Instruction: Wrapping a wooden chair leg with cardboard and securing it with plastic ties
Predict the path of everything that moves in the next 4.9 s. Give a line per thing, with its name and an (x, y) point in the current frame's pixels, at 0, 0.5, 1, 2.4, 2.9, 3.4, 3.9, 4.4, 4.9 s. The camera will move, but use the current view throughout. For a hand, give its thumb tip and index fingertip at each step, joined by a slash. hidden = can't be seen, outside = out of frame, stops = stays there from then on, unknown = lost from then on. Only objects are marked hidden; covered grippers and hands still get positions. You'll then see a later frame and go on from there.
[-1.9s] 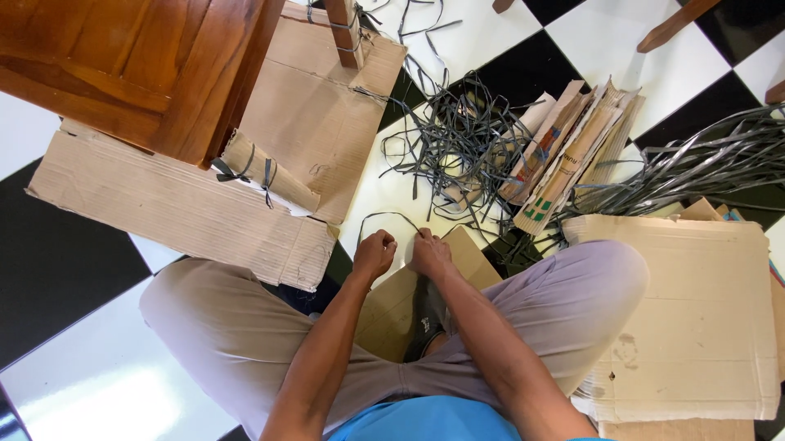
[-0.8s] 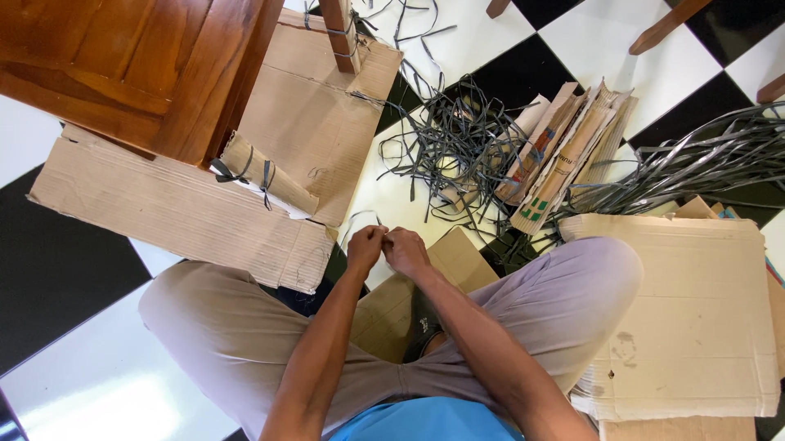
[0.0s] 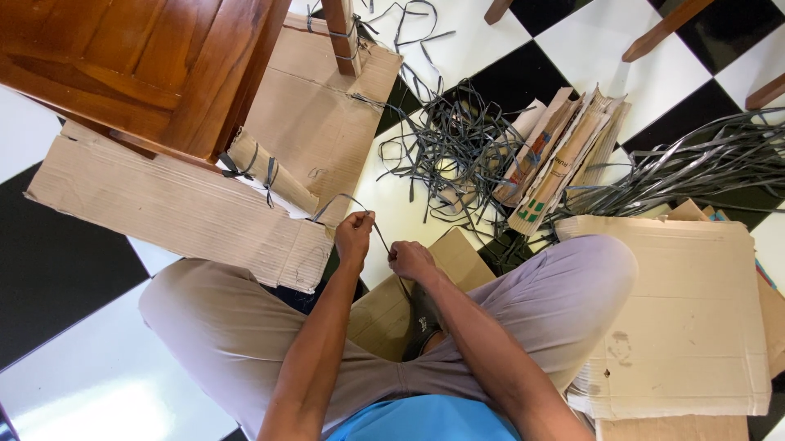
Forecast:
dark plastic tie strip: (374, 224) (383, 233) (379, 226) (362, 190) (297, 181) (291, 177) (305, 189) (308, 221) (312, 227)
left hand: (372, 215)/(372, 216) (380, 221)/(378, 220) (375, 222)/(374, 228) (242, 194)/(241, 197) (263, 181)/(264, 168) (257, 184)/(266, 189) (265, 205)/(261, 198) (282, 215)/(281, 217) (289, 216)/(286, 219)
right hand: (392, 265)/(393, 261) (386, 259)/(389, 236) (382, 231)/(385, 234) (367, 195)/(367, 196) (295, 183)/(295, 181) (295, 186)/(285, 183) (313, 195)/(308, 193) (325, 209)/(321, 208) (331, 229)/(327, 228)

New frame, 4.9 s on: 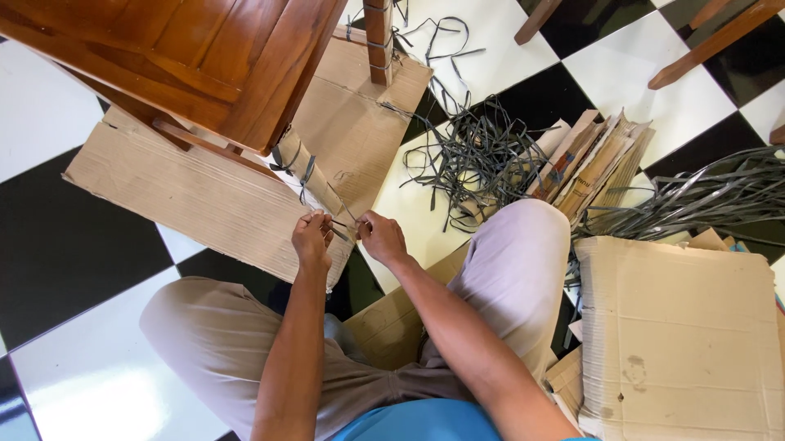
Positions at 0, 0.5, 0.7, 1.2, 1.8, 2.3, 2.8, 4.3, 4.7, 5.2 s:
left hand: (320, 211)/(317, 213) (331, 217)/(329, 215) (332, 219)/(330, 217) (334, 219)/(334, 217) (337, 214)/(336, 216) (333, 220)/(335, 212) (338, 223)/(332, 217) (310, 216)/(327, 217) (338, 234)/(336, 214) (327, 224)/(322, 225)
right hand: (361, 227)/(357, 226) (360, 233)/(357, 233) (355, 242)/(352, 243) (353, 252)/(351, 254) (359, 239)/(352, 227) (355, 232)/(348, 222) (357, 235)/(339, 221) (341, 224)/(341, 225) (343, 224)/(345, 227) (348, 209)/(344, 205)

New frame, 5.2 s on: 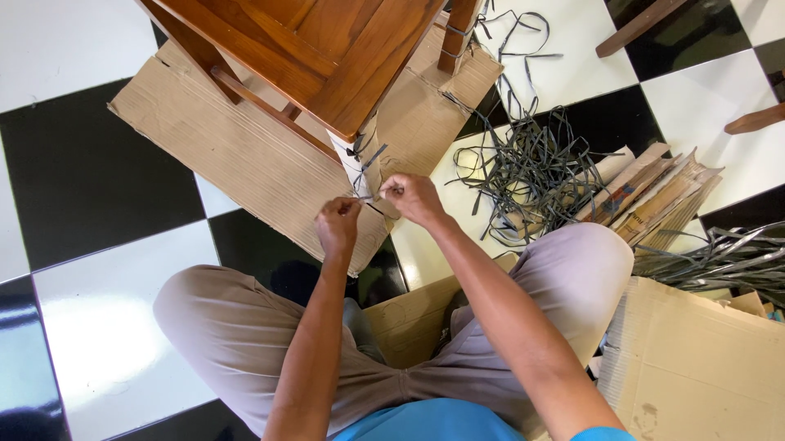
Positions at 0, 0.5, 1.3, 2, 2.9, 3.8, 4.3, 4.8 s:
left hand: (361, 206)/(356, 206) (349, 200)/(347, 200) (379, 211)/(376, 210) (387, 210)/(384, 207) (375, 213)/(376, 213) (370, 194)/(369, 197) stops
right hand: (387, 196)/(383, 191) (401, 180)/(398, 178) (403, 197)/(401, 193) (388, 200)/(387, 196) (383, 201)/(376, 198) stops

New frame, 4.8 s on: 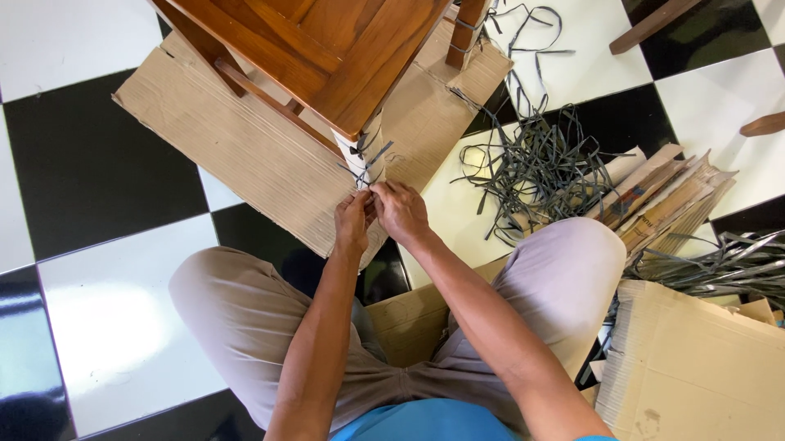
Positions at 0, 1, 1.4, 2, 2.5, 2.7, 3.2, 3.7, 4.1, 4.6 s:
dark plastic tie strip: (369, 185) (371, 185) (370, 184) (371, 184) (371, 181) (370, 179) (372, 179) (375, 170) stops
left hand: (367, 190)/(368, 194) (372, 194)/(371, 186) (371, 192)/(371, 189) (368, 189)/(370, 190) (374, 187)/(377, 190) (373, 186)/(377, 189) (371, 189)/(375, 191) (394, 200)/(397, 201) (419, 207)/(421, 208) (448, 218)/(449, 219)
right hand: (379, 195)/(374, 192) (381, 195)/(374, 189) (381, 192)/(374, 188) (381, 178)/(381, 171) (378, 168)/(380, 163) (379, 165)/(382, 161) (390, 158)/(391, 154) (421, 172)/(419, 169) (451, 208)/(450, 203) (493, 225)/(500, 215)

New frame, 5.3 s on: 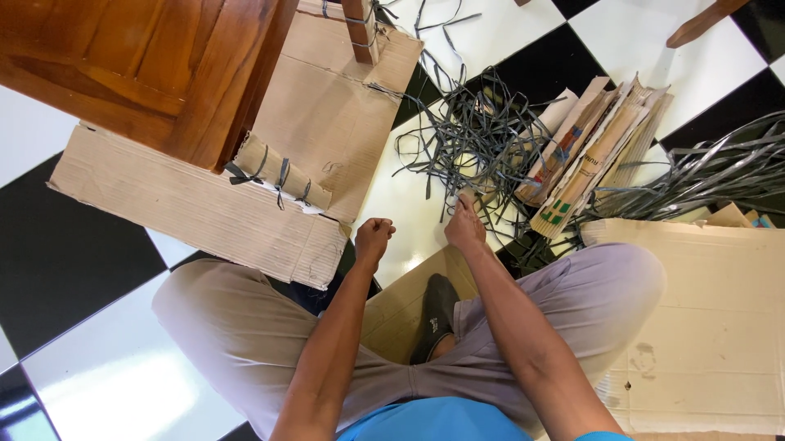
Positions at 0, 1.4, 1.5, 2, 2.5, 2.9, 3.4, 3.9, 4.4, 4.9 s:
dark plastic tie strip: (456, 202) (374, 238) (373, 238) (368, 246) (363, 252) (362, 251) (359, 251) (354, 253) stops
left hand: (388, 225)/(392, 225) (364, 229)/(362, 231) (360, 230)/(359, 232) (369, 244)/(367, 246) (366, 244)/(361, 248) (368, 248)/(365, 249) (361, 248)/(358, 245) (351, 246)/(349, 255) stops
right hand: (456, 221)/(458, 204) (390, 252)/(390, 251) (390, 252)/(391, 254) (377, 259)/(382, 260) (368, 264)/(373, 267) (370, 263)/(372, 266) (367, 260)/(369, 260) (358, 262)/(363, 254) (350, 263)/(349, 257) (357, 259)/(353, 257)

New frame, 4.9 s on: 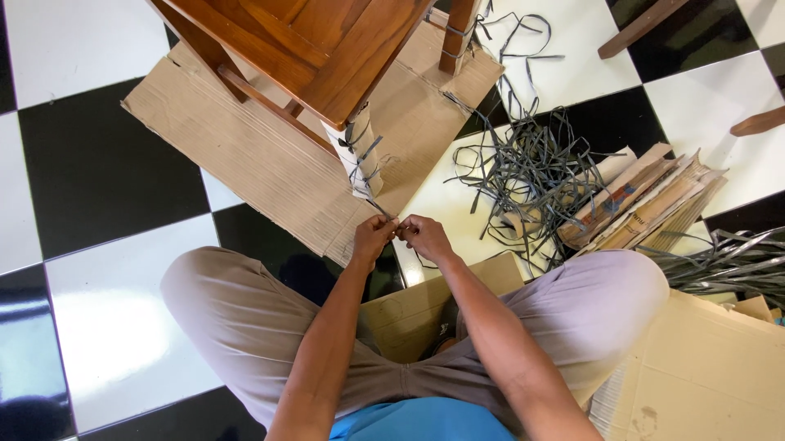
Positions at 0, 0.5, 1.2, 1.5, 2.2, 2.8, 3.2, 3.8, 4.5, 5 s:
dark plastic tie strip: (396, 227) (400, 217) (406, 155) (393, 163) (380, 172) (387, 186) (381, 197) (381, 196) (382, 198) (381, 191)
left hand: (397, 222)/(394, 224) (367, 208)/(366, 212) (351, 170)/(353, 157) (362, 186)/(358, 149) (355, 184)/(353, 187) (369, 204)/(370, 207) (383, 206)/(383, 209) (386, 213)/(386, 213) (377, 213)/(379, 212) (381, 199)/(383, 198)
right hand: (403, 233)/(399, 231) (417, 227)/(415, 228) (417, 167)/(414, 162) (396, 169)/(394, 163) (400, 175)/(398, 173) (396, 207)/(393, 205) (389, 218)/(384, 216) (381, 203)/(380, 198) (388, 205)/(379, 201) (380, 202)/(381, 200)

